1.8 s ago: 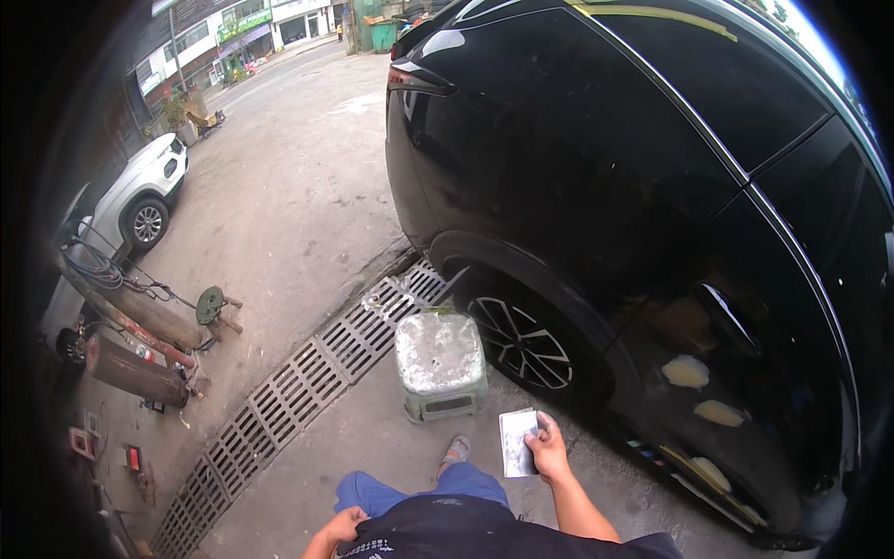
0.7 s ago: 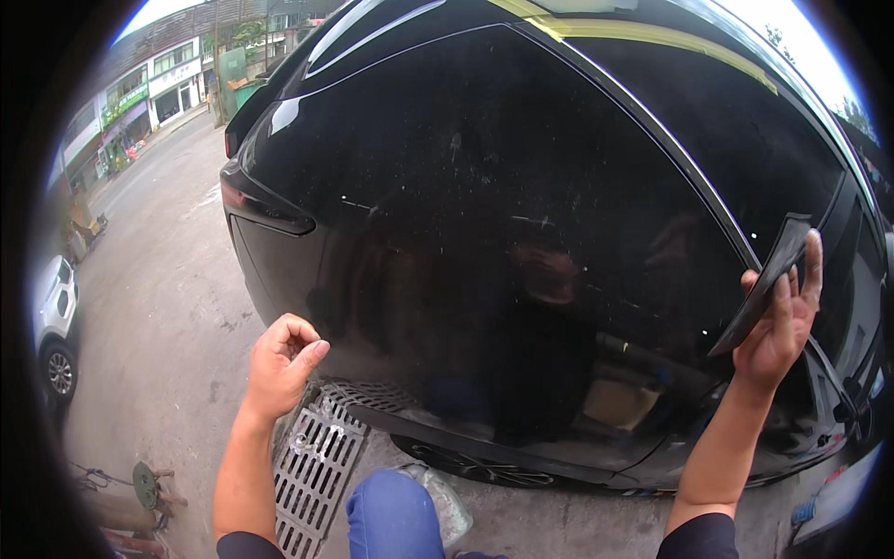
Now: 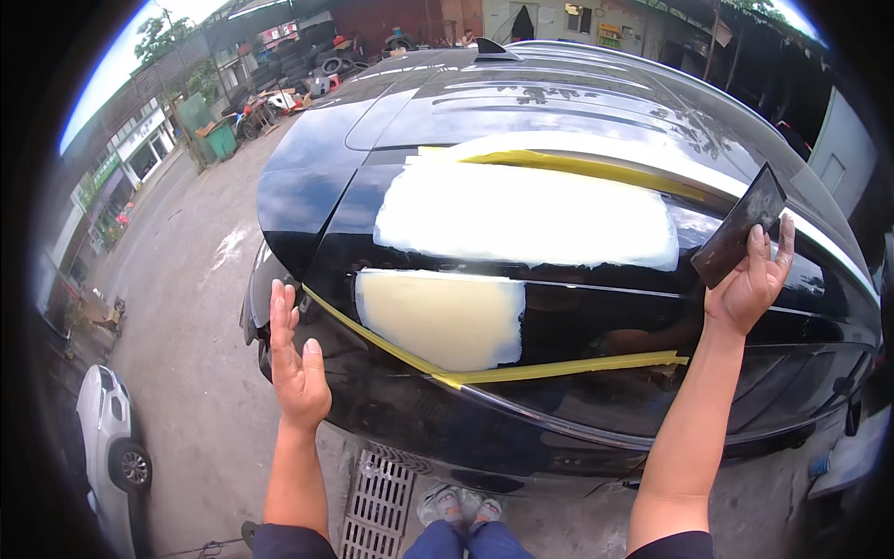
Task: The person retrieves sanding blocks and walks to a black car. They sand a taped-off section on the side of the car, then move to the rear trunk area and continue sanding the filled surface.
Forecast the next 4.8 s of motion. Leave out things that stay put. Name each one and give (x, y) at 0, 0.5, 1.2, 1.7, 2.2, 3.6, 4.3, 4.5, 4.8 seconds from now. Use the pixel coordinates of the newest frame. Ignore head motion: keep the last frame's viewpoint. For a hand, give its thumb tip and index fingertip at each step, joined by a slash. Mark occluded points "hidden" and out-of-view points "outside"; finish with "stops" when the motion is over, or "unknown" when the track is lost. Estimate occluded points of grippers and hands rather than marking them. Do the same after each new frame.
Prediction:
gray smudged metal scraper: (739, 228) (714, 229) (721, 229) (712, 225) (713, 225) (592, 375) (651, 279) (626, 227) (607, 216)
dark rectangular metal scraper: hidden hidden hidden hidden hidden hidden (327, 197) (345, 210) (339, 214)
left hand: (310, 342)/(288, 298) (489, 259)/(465, 195) (518, 241)/(500, 177) (472, 218)/(431, 169) (632, 257)/(592, 188) (562, 391)/(584, 363) (298, 192)/(311, 198) (318, 198)/(327, 205) (311, 203)/(321, 217)
right hand: (760, 229)/(780, 211) (735, 230)/(759, 211) (738, 228)/(761, 211) (730, 223)/(753, 206) (731, 223)/(751, 205) (620, 368)/(661, 292) (670, 273)/(686, 196) (638, 219)/(637, 150) (607, 210)/(595, 148)

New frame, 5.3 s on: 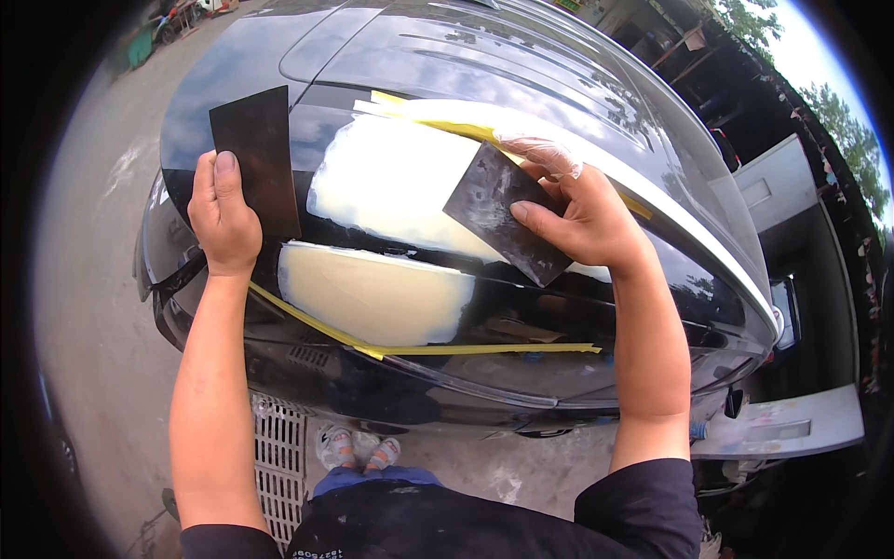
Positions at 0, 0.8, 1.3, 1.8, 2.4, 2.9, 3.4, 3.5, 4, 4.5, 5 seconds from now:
gray smudged metal scraper: (511, 214) (521, 211) (549, 201) (554, 195) (616, 227) (488, 236) (633, 341) (628, 357) (615, 284) (566, 254) (590, 248)
dark rectangular metal scraper: (258, 164) (263, 161) (262, 164) (261, 163) (253, 168) (254, 169) (264, 158) (256, 151) (247, 97) stops
left hand: (227, 154)/(237, 167) (229, 153)/(239, 168) (228, 154)/(238, 165) (228, 154)/(240, 166) (221, 160)/(237, 172) (227, 156)/(237, 166) (231, 149)/(243, 166) (219, 137)/(235, 156) (217, 87)/(228, 99) stops
right hand: (532, 205)/(516, 139) (544, 200)/(521, 141) (549, 199)/(525, 142) (549, 200)/(522, 143) (628, 222)/(650, 149) (519, 227)/(519, 143) (639, 339)/(680, 303) (633, 353)/(676, 321) (617, 278)/(655, 248) (587, 255)/(629, 210) (602, 238)/(640, 209)

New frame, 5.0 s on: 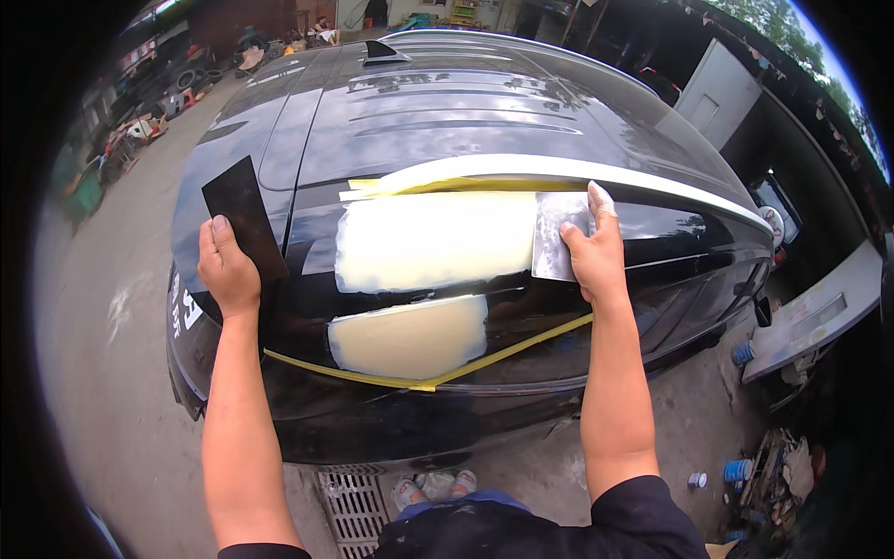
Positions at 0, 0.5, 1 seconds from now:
gray smudged metal scraper: (562, 236) (530, 234) (541, 235)
right hand: (567, 224)/(589, 187) (546, 224)/(556, 187) (549, 223)/(555, 189)

